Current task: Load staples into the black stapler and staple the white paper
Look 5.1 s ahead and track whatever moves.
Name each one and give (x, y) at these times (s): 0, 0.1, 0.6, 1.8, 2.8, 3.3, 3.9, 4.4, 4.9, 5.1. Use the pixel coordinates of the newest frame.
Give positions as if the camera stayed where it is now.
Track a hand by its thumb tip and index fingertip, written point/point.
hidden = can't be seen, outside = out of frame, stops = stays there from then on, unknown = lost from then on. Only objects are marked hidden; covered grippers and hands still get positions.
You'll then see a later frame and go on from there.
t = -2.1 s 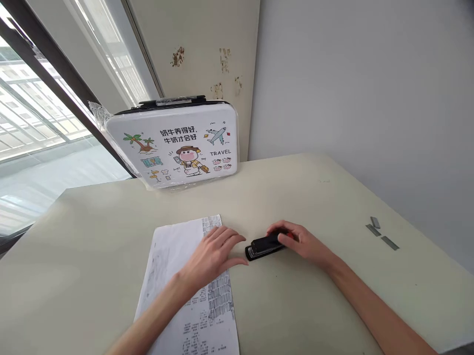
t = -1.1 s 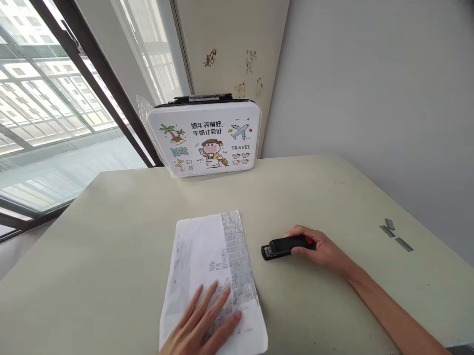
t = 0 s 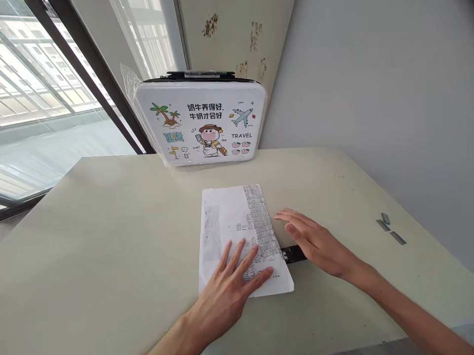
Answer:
black stapler: (296, 253) (292, 254) (289, 255) (313, 249) (355, 266) (365, 260) (313, 221) (255, 214) stops
white printed paper: (239, 238) (240, 238) (240, 238) (240, 237) (239, 241) (319, 220) (336, 221) stops
left hand: (229, 283)/(272, 270) (230, 283)/(272, 270) (231, 282)/(272, 269) (230, 282)/(271, 269) (210, 273)/(219, 241) (313, 252)/(307, 222) (248, 219)/(253, 212) (219, 204)/(223, 209) (208, 201)/(213, 204) (201, 198)/(205, 198)
right hand: (286, 227)/(274, 219) (280, 230)/(270, 219) (275, 232)/(269, 220) (273, 230)/(263, 213) (353, 270)/(350, 260) (365, 264)/(361, 256) (314, 222)/(309, 220) (254, 217)/(250, 212) (276, 199)/(265, 200) (276, 200)/(265, 201)

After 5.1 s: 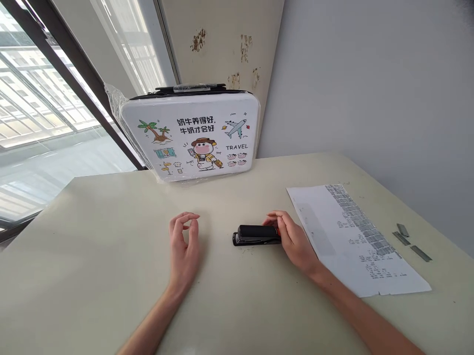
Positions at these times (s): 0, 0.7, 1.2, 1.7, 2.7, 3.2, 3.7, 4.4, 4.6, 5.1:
black stapler: (258, 235) (256, 234) (251, 244) (255, 239) (232, 206) (211, 203) (213, 199) stops
strip of staples: hidden hidden hidden (214, 240) (210, 244) (213, 243) (225, 244) (307, 234) (330, 232) (387, 225)
left hand: (195, 221)/(200, 220) (200, 222)/(211, 221) (206, 227)/(217, 221) (210, 228)/(217, 227) (211, 234)/(215, 235) (201, 228)/(214, 225) (208, 227)/(227, 227) (211, 225)/(225, 226) (211, 226)/(223, 227) (215, 237)/(198, 251)
right hand: (278, 218)/(267, 218) (262, 242)/(257, 234) (258, 257)/(244, 260) (268, 248)/(249, 251) (231, 214)/(228, 202) (213, 219)/(210, 211) (231, 247)/(229, 247) (387, 221)/(385, 223) (372, 221)/(368, 217) (259, 266)/(254, 269)

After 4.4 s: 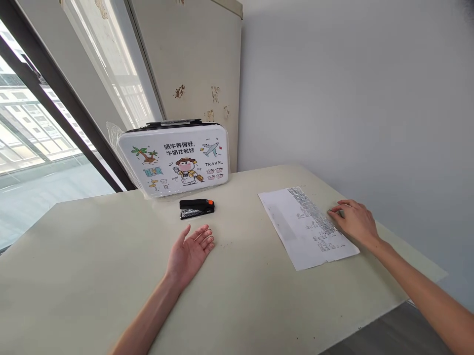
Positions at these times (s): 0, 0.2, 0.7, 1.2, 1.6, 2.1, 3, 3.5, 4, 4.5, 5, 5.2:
white printed paper: (305, 226) (305, 226) (305, 226) (305, 226) (305, 226) (305, 226) (305, 226) (287, 250) (222, 281) (216, 286) stops
strip of staples: (273, 227) (290, 223) (330, 213) (330, 213) (330, 213) (330, 213) (330, 213) (330, 213) (330, 213) (330, 213) (300, 205) (267, 201)
strip of staples: (341, 222) (341, 222) (341, 222) (341, 222) (341, 222) (341, 222) (341, 222) (341, 222) (341, 222) (341, 222) (303, 208) (271, 203)
strip of staples: (354, 231) (354, 231) (354, 231) (354, 231) (354, 231) (354, 231) (354, 231) (354, 231) (354, 231) (354, 231) (300, 222) (281, 219)
left hand: (194, 227)/(206, 226) (195, 227)/(205, 227) (198, 234)/(184, 248) (202, 236)/(179, 250) (201, 237)/(179, 250) (198, 238)/(177, 253) (198, 237)/(177, 252) (202, 238)/(180, 254) (225, 264)/(225, 240) (221, 266)/(219, 235) (216, 270)/(218, 239) (216, 270)/(218, 241)
right hand: (332, 211)/(334, 214) (320, 212)/(319, 210) (235, 255)/(232, 259) (234, 258)/(233, 264) (235, 258)/(234, 264) (235, 259)/(234, 265) (283, 225)/(275, 211) (277, 249)/(271, 223) (247, 276)/(243, 245) (333, 231)/(357, 217) (294, 206)/(295, 201) (267, 203)/(263, 201)

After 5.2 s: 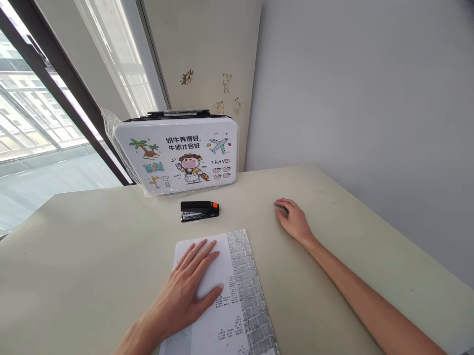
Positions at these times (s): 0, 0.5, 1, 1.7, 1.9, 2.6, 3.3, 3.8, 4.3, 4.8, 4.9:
black stapler: (200, 210) (200, 210) (200, 210) (200, 210) (200, 210) (200, 210) (200, 210) (200, 210) (202, 205) (293, 253) (295, 258)
strip of staples: (279, 207) (233, 211) (227, 215) stops
strip of staples: (283, 210) (258, 217) (233, 225) (230, 221) stops
strip of staples: (291, 229) (242, 217) (236, 222) stops
left hand: (217, 286)/(222, 252) (217, 287)/(222, 255) (216, 281)/(223, 254) (195, 264)/(200, 246) (173, 247)/(175, 236) (169, 247)/(178, 232) (174, 245)/(179, 231) (198, 214)/(196, 197) (200, 206)/(199, 199) (293, 256)/(290, 247) (296, 261)/(292, 253)
right hand: (278, 210)/(274, 206) (238, 207)/(234, 208) (237, 199)/(227, 204) (253, 204)/(246, 207) (272, 213)/(268, 216) (282, 218)/(275, 222) (281, 218)/(275, 222) (282, 218)/(275, 222) (283, 214)/(276, 219) (294, 210)/(286, 212) (294, 212)/(285, 213)

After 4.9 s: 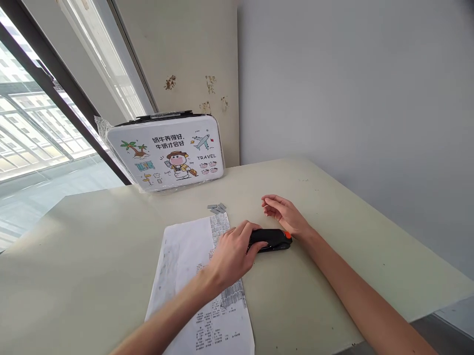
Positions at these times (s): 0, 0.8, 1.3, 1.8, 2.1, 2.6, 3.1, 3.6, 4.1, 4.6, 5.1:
strip of staples: (212, 206) (212, 206) (212, 206) (212, 206) (212, 206) (212, 206) (212, 206) (214, 206) (219, 214) (234, 246) (235, 245)
left hand: (263, 241)/(261, 234) (204, 263)/(206, 237) (215, 267)/(211, 233) (217, 266)/(212, 232) (233, 257)/(234, 244) (243, 258)/(239, 245) (229, 251)/(230, 245) (212, 203)/(213, 204) (215, 217)/(220, 215) (228, 247)/(236, 245) (231, 248)/(234, 245)
right hand: (266, 199)/(262, 201) (255, 208)/(251, 218) (256, 209)/(253, 218) (258, 207)/(254, 219) (256, 207)/(252, 219) (251, 220)/(248, 229) (252, 224)/(254, 233) stops

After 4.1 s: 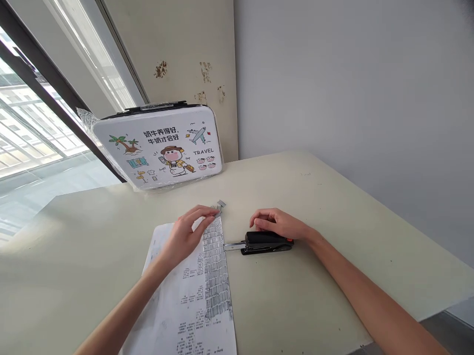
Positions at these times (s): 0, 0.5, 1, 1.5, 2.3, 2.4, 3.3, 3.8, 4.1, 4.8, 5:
black stapler: (267, 243) (266, 242) (266, 242) (266, 242) (266, 243) (266, 243) (266, 244) (261, 249) (263, 257) (280, 284) (279, 287)
white printed paper: (184, 288) (184, 288) (184, 288) (184, 288) (184, 288) (184, 288) (184, 288) (173, 311) (180, 306) (201, 294) (200, 295)
strip of staples: (217, 212) (234, 245) (234, 245) (234, 247) (233, 251) (233, 252) hidden hidden hidden hidden hidden
left hand: (213, 216)/(218, 214) (228, 248)/(236, 245) (230, 249)/(234, 245) (232, 250)/(234, 247) (223, 255)/(228, 253) (226, 257)/(228, 255) (247, 252)/(238, 249) outside/(188, 341) unknown
right hand: (253, 222)/(253, 230) (252, 222)/(252, 229) (252, 223)/(252, 229) (252, 223)/(252, 230) (256, 209)/(254, 221) (259, 204)/(255, 218) (269, 194)/(259, 209) (250, 242)/(248, 247) (253, 253)/(252, 258) (264, 280)/(265, 289) (261, 268)/(262, 283)

